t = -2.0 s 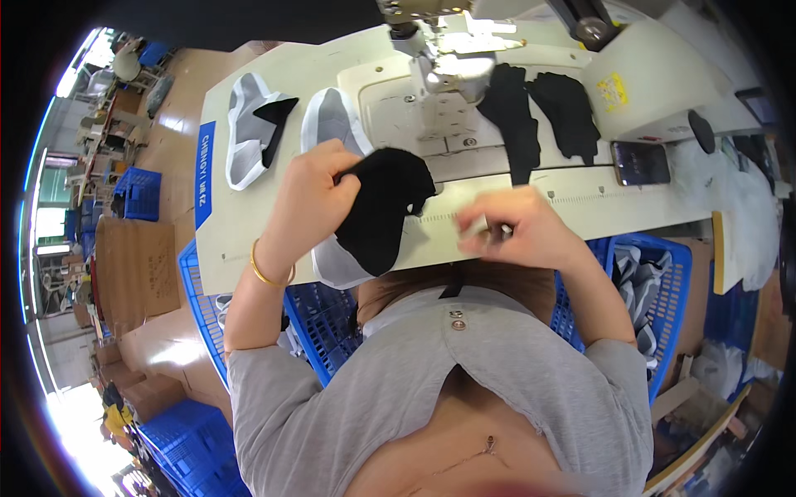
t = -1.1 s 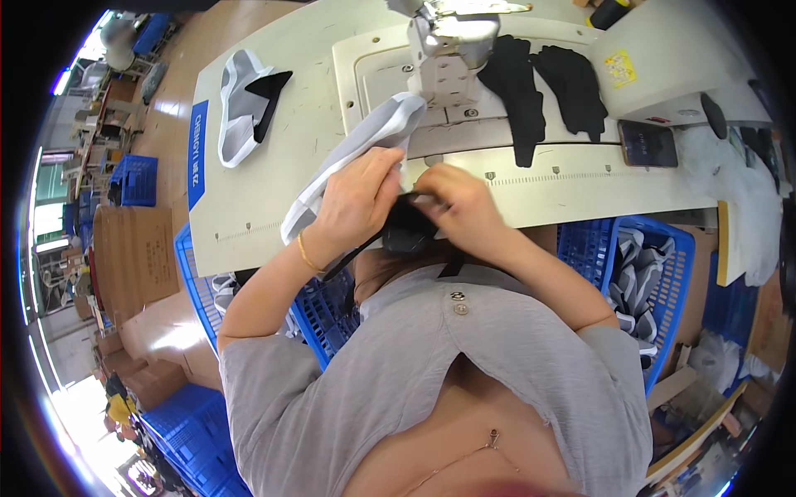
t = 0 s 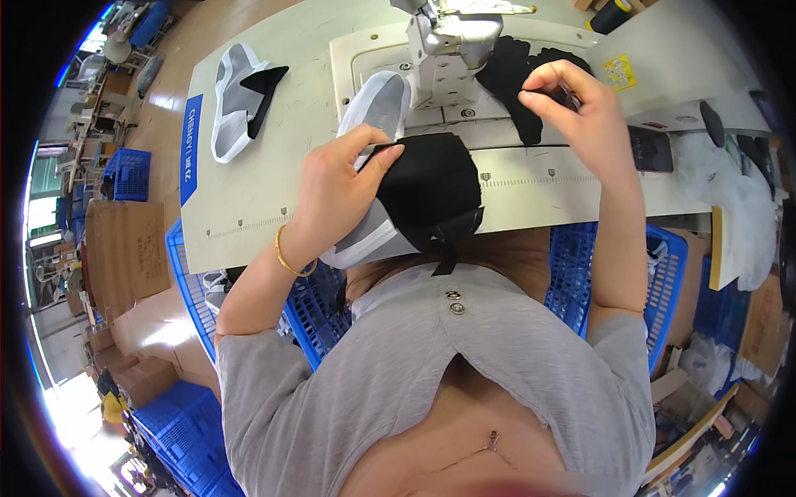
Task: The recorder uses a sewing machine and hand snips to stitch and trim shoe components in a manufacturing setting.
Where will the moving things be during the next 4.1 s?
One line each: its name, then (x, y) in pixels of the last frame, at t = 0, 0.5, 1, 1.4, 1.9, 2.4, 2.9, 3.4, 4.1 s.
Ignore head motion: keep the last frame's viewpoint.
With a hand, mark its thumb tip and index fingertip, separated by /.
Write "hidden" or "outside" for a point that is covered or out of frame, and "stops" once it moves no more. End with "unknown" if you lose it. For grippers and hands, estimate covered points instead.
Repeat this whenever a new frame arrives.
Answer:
grey and white shoe upper with black lining: (398, 189) (404, 210) (405, 209) (407, 203) (409, 200) (412, 197) (355, 135) (365, 82) (355, 80)
metal thread snips: (566, 94) (476, 126) (475, 126) (500, 143) (505, 139) (507, 137) (487, 120) (502, 85) (499, 91)
left hand: (392, 153)/(380, 152) (393, 147)/(403, 154) (391, 149)/(407, 158) (397, 165)/(395, 161) (394, 171)/(392, 166) (398, 170)/(398, 165) (391, 83)/(385, 74) outside outside
right hand: (526, 103)/(533, 93) (430, 150)/(436, 150) (432, 148)/(435, 149) (452, 156)/(455, 152) (456, 151)/(462, 155) (458, 146)/(466, 156) (449, 125)/(443, 123) (453, 82)/(442, 73) (448, 85)/(434, 78)

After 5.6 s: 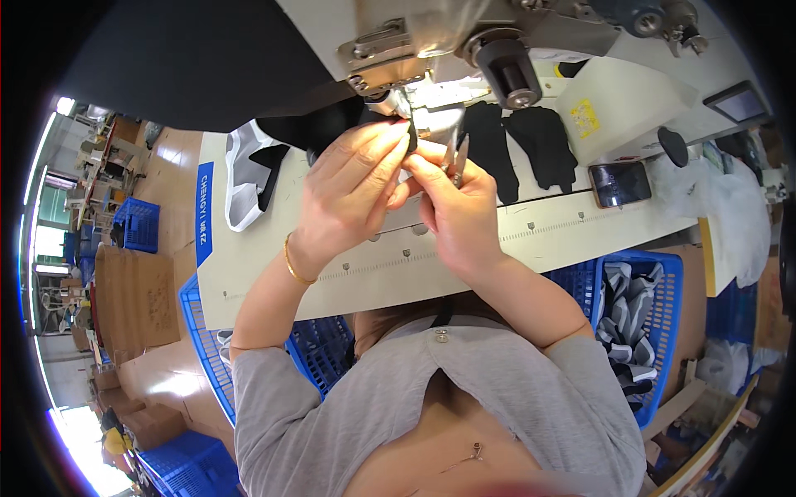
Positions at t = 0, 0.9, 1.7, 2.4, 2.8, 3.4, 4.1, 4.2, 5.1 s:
grey and white shoe upper with black lining: (330, 130) (328, 123) (350, 136) (387, 251) (410, 257) (411, 272) (401, 253) (403, 257) (409, 255)
metal thread snips: (456, 159) (448, 163) (434, 203) (407, 194) (437, 199) (440, 235) (491, 196) (476, 231) (458, 269)
left hand: (394, 167)/(400, 143) (394, 168)/(394, 130) (335, 96)/(334, 83) (366, 250)/(356, 247) (390, 241)/(384, 228) (383, 240)/(402, 212) (376, 222)/(376, 215) (372, 217)/(378, 213) (373, 228)/(387, 227)
right hand: (419, 161)/(402, 151) (409, 173)/(395, 138) (413, 186)/(390, 166) (387, 220)/(375, 191) (409, 237)/(408, 209) (419, 251)/(418, 228) (425, 203)/(435, 155) (431, 222)/(435, 193) (442, 261)/(416, 260)

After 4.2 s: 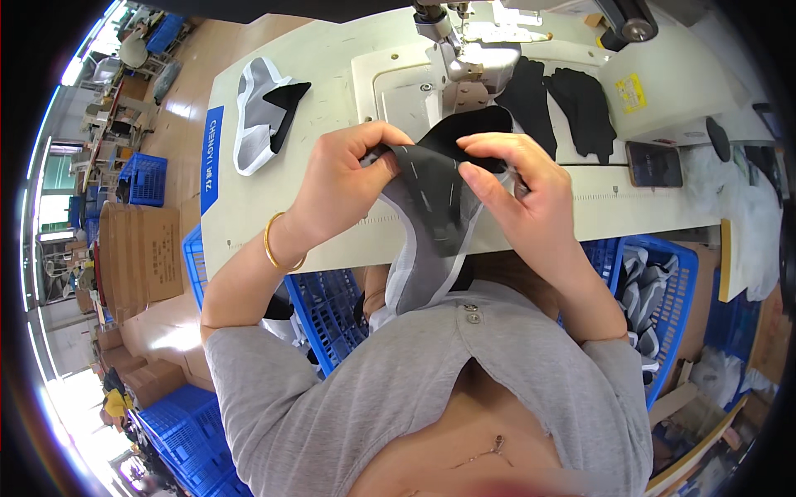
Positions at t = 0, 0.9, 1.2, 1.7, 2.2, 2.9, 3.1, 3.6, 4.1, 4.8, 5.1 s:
grey and white shoe upper with black lining: (435, 205) (442, 203) (443, 205) (448, 208) (449, 206) (451, 204) (447, 205) (427, 196) (409, 159) (409, 152) (417, 145)
metal thread snips: (522, 184) (495, 225) (494, 231) (488, 207) (492, 214) (501, 207) (504, 201) (511, 166) (529, 105) (518, 106) (524, 118)
left hand: (401, 158)/(408, 154) (403, 169)/(418, 170) (410, 189)/(405, 192) (423, 199)/(423, 184) (421, 200)/(421, 191) (420, 186)/(415, 177) (416, 173)/(416, 170) (422, 107)/(419, 107) (421, 49)/(430, 46) (379, 77)/(388, 53) (447, 144)/(467, 96)
right hand: (473, 168)/(478, 136) (476, 214)/(450, 210) (475, 218)/(451, 210) (450, 205)/(460, 192) (451, 213)/(457, 195) (460, 204)/(466, 193) (461, 200)/(468, 189) (467, 163)/(469, 162) (479, 102)/(475, 110) (469, 106)/(465, 108) (477, 108)/(466, 108)

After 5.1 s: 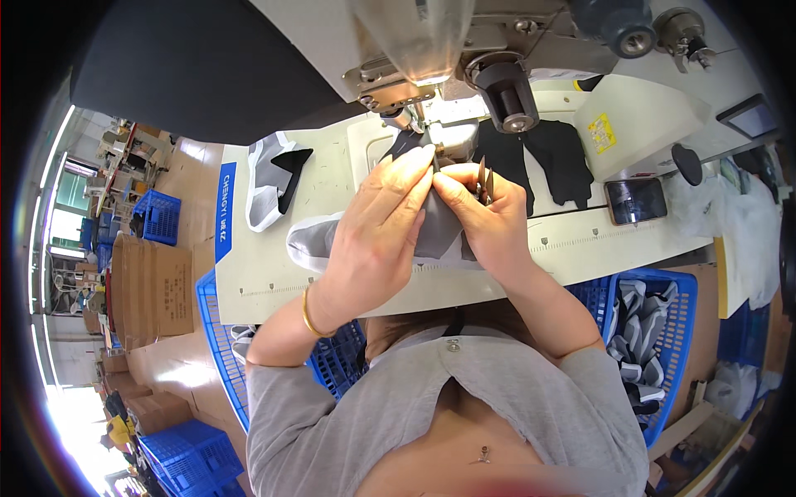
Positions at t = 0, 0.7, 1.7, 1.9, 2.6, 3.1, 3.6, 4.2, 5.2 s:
grey and white shoe upper with black lining: (392, 217) (393, 203) (390, 187) (389, 188) (379, 271) (399, 276) (400, 279) (393, 282) (387, 284)
metal thread snips: (484, 184) (489, 173) (494, 171) (498, 200) (451, 227) (467, 256) (493, 240) (474, 282) (468, 270)
left hand: (416, 215)/(429, 174) (423, 203)/(422, 167) (422, 204)/(420, 171) (392, 226)/(388, 208) (362, 257)/(368, 236) (393, 239)/(373, 197) (434, 259)/(439, 256) (422, 265)/(426, 263) (427, 273)/(426, 269)
right hand: (441, 181)/(434, 180) (446, 174)/(441, 173) (456, 172)/(455, 172) (460, 196)/(460, 190) (427, 262)/(420, 246) (451, 275)/(454, 262) (464, 250)/(457, 239) (454, 277)/(440, 274) (444, 278)/(447, 270)

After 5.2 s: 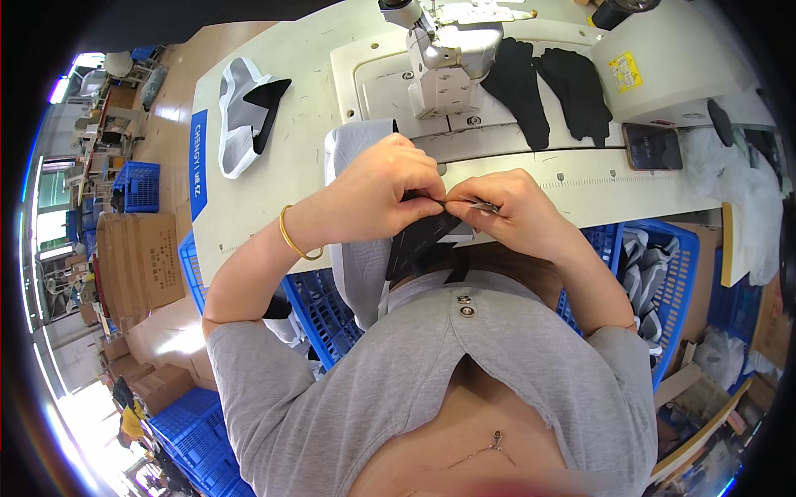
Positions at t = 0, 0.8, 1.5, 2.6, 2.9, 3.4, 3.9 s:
grey and white shoe upper with black lining: (386, 224) (394, 222) (393, 222) (347, 99) (342, 101) (342, 83) (331, 62)
metal thread snips: (483, 206) (482, 231) (485, 228) (514, 96) (513, 95) (492, 95) (499, 95)
left hand: (435, 209)/(433, 204) (421, 199)/(417, 213) (427, 211)/(419, 199) (388, 36)/(399, 31) (366, 27)/(372, 24) (320, 37)/(321, 37) (427, 113)/(433, 78)
right hand: (455, 215)/(457, 206) (466, 223)/(470, 215) (471, 226)/(470, 212) (459, 86)/(450, 93) (456, 88)/(447, 93) (445, 85)/(439, 94) (446, 85)/(438, 91)

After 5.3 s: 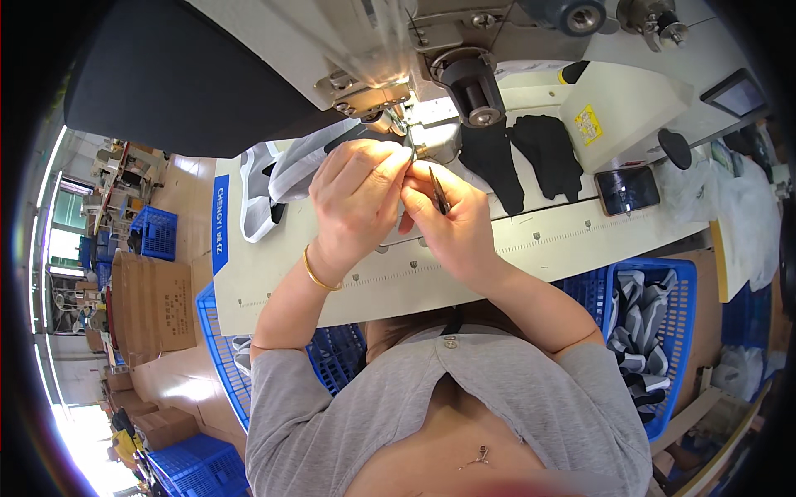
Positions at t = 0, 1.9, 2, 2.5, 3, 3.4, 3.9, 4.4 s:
grey and white shoe upper with black lining: (330, 152) (323, 146) (341, 139) (367, 287) (394, 291) (396, 292) (388, 272) (398, 281)
metal thread snips: (439, 194) (446, 219) (443, 219) (413, 259) (448, 238) (431, 238) (435, 265) (427, 261)
left hand: (399, 166)/(403, 154) (382, 153)/(374, 122) (369, 137)/(369, 120) (353, 223)/(349, 227) (396, 232)/(400, 232) (404, 238)/(409, 239) (374, 213)/(379, 214) (392, 237)/(384, 237)
right hand: (409, 188)/(400, 183) (420, 218)/(410, 204) (419, 222)/(410, 210) (385, 270)/(391, 241) (440, 241)/(443, 223) (430, 250)/(435, 230) (420, 275)/(432, 254) (422, 271)/(433, 255)

